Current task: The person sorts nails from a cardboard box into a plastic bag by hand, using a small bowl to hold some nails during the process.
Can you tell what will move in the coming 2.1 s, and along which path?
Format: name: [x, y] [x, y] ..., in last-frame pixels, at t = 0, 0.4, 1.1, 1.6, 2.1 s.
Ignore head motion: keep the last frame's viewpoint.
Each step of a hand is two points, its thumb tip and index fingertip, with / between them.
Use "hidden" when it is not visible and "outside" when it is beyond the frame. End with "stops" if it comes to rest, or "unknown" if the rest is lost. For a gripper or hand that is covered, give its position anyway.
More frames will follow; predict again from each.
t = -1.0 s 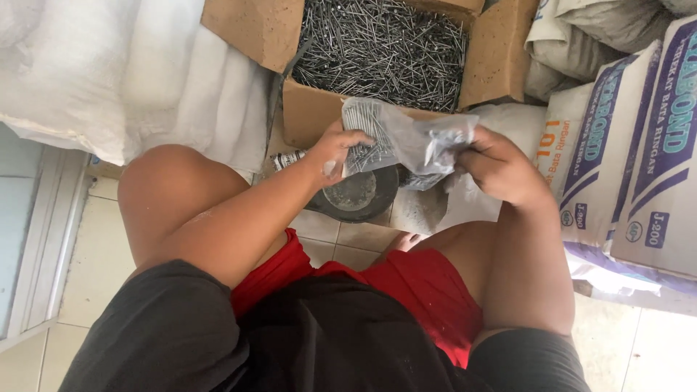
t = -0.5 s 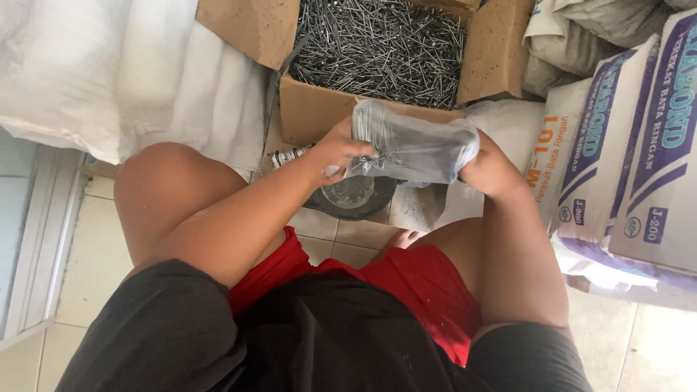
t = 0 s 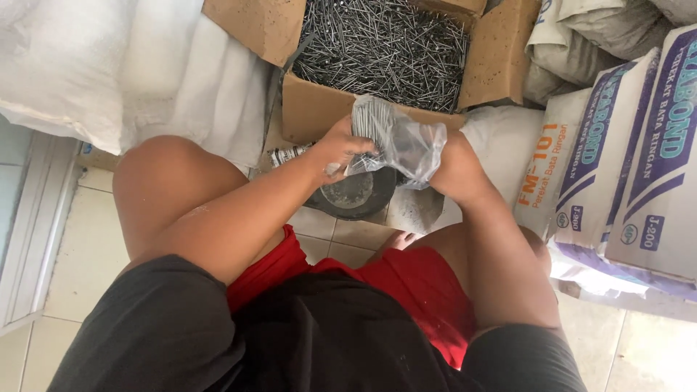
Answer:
left hand: [381, 149]/[376, 130] [380, 152]/[369, 137] [371, 168]/[371, 141] [370, 146]/[380, 132] [371, 153]/[384, 134]

